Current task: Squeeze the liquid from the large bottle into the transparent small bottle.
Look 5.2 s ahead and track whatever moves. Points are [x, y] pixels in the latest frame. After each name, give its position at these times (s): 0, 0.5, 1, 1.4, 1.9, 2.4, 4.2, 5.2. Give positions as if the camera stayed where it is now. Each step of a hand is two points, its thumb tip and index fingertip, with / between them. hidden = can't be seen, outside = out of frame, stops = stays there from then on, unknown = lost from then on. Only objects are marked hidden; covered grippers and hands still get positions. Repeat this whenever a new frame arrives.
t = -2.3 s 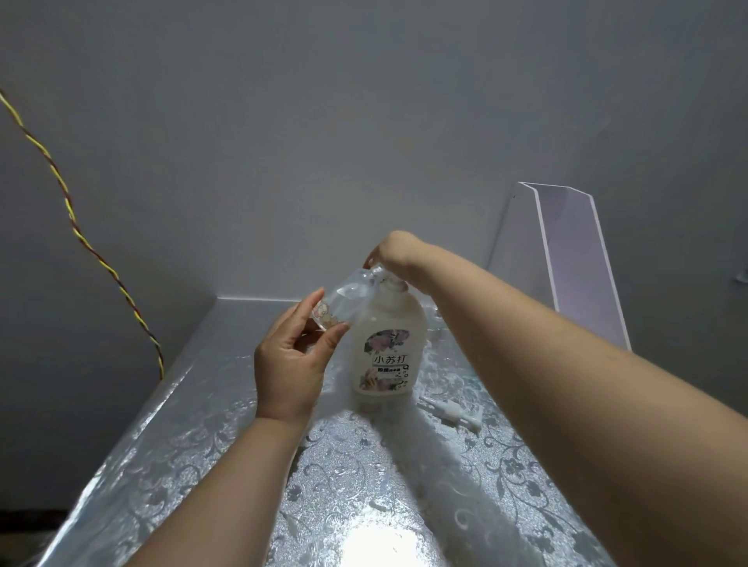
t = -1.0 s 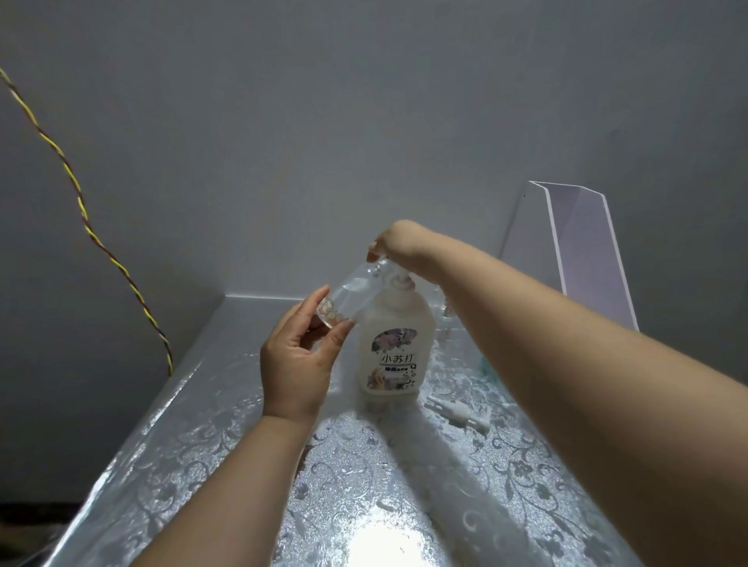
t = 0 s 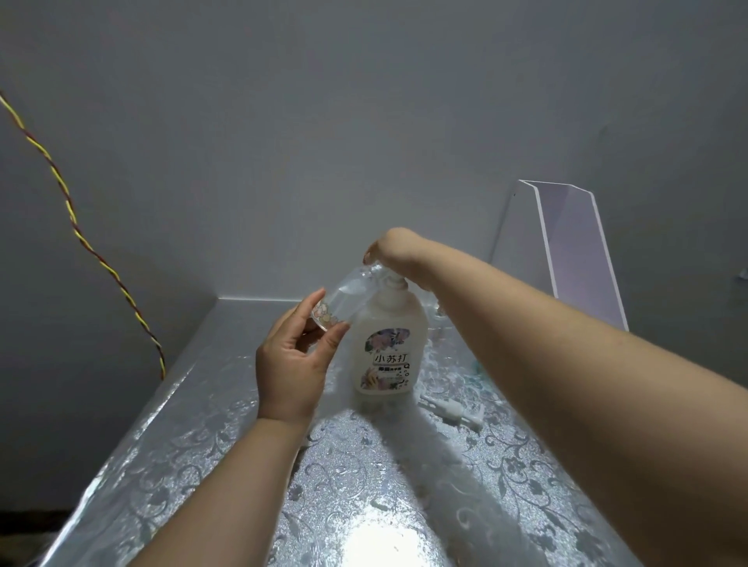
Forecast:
right hand: [377, 255]/[376, 258] [375, 260]/[373, 258] [365, 242]/[369, 252] [368, 254]/[369, 261] unknown

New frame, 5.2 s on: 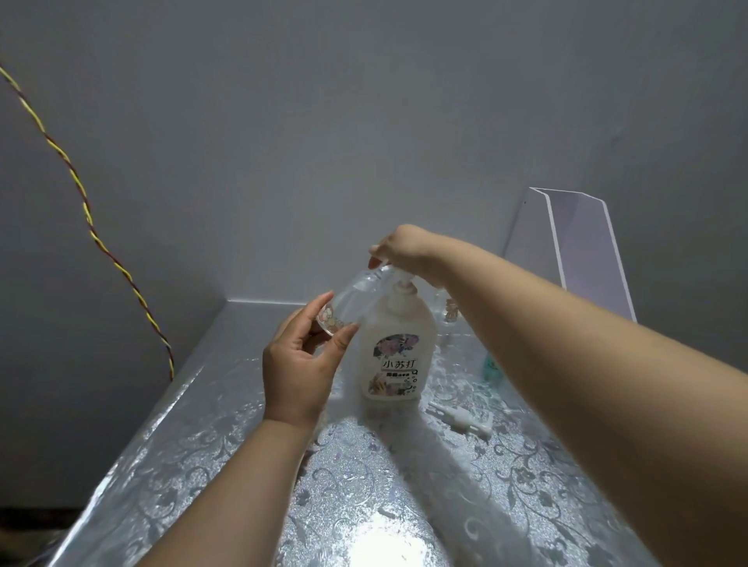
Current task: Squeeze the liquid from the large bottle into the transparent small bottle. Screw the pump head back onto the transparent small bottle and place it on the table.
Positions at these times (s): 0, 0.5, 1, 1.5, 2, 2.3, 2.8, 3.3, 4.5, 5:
small transparent bottle: [354, 300] [356, 304] [356, 305] [356, 301] [355, 304] [359, 308] [348, 306] [348, 303] [339, 308] [337, 304]
small white pump head: [464, 422] [464, 422] [464, 422] [464, 422] [464, 422] [464, 422] [464, 423] [464, 424] [359, 222] [342, 236]
left hand: [353, 329]/[330, 294] [356, 330]/[333, 295] [355, 332]/[332, 296] [354, 330]/[332, 296] [359, 333]/[341, 299] [366, 334]/[356, 310] [351, 340]/[344, 315] [351, 341]/[349, 321] [342, 340]/[355, 325] [339, 339]/[343, 320]
right hand: [378, 250]/[375, 260] [375, 252]/[378, 261] [375, 249]/[370, 255] [369, 238]/[372, 262] [387, 200]/[374, 244] [432, 210]/[410, 239] [450, 362]/[451, 366] [463, 430]/[460, 406] [365, 230]/[340, 243] [345, 264]/[350, 239]

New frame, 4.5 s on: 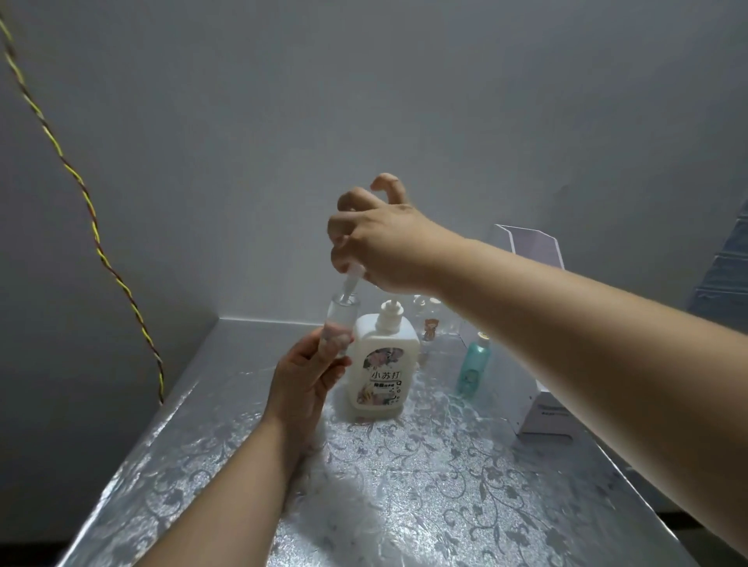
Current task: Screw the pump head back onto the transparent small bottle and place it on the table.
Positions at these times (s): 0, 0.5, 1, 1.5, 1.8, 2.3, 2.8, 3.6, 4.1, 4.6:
small transparent bottle: [340, 323] [338, 319] [337, 316] [338, 316] [338, 316] [337, 317] [341, 317] [352, 323] stops
small white pump head: [361, 251] [346, 262] [346, 252] [346, 253] [347, 251] [349, 250] [354, 250] [371, 256] [367, 260] [363, 258]
right hand: [362, 258]/[340, 268] [344, 285]/[348, 265] [342, 272]/[349, 261] [335, 280]/[349, 259] [336, 278]/[334, 259] [329, 274]/[337, 257] [335, 267]/[349, 255] [338, 274]/[345, 268] [327, 290]/[348, 280] [346, 281]/[353, 271]

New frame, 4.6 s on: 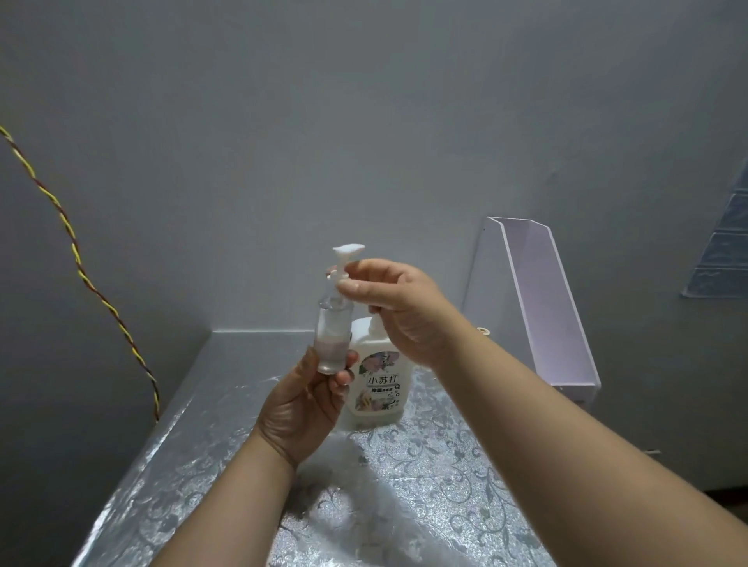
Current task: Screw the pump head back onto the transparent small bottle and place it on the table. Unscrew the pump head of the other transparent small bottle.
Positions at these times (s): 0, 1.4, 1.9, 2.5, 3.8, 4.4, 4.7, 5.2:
small transparent bottle: [333, 336] [478, 366] [470, 381] [463, 382] stops
small white pump head: [342, 264] [487, 317] [484, 341] hidden [471, 341] stops
small transparent bottle: hidden [418, 324] [418, 324] [418, 324] [397, 231] [317, 325] [323, 324] [332, 327]
small white pump head: hidden [418, 298] [418, 298] [418, 298] [413, 204] [326, 268] [325, 265] [350, 274]
left hand: [322, 362]/[352, 347] [395, 403]/[401, 385] [402, 410]/[407, 393] [392, 389]/[394, 382] [370, 371]/[361, 360] [329, 337]/[312, 320] [330, 340]/[324, 320] [333, 338]/[330, 322]
right hand: [331, 288]/[338, 277] [453, 321]/[466, 327] [459, 343]/[465, 348] [449, 314]/[449, 289] [414, 206]/[421, 214] [311, 281]/[331, 285] [303, 291]/[325, 285] [316, 293]/[322, 279]

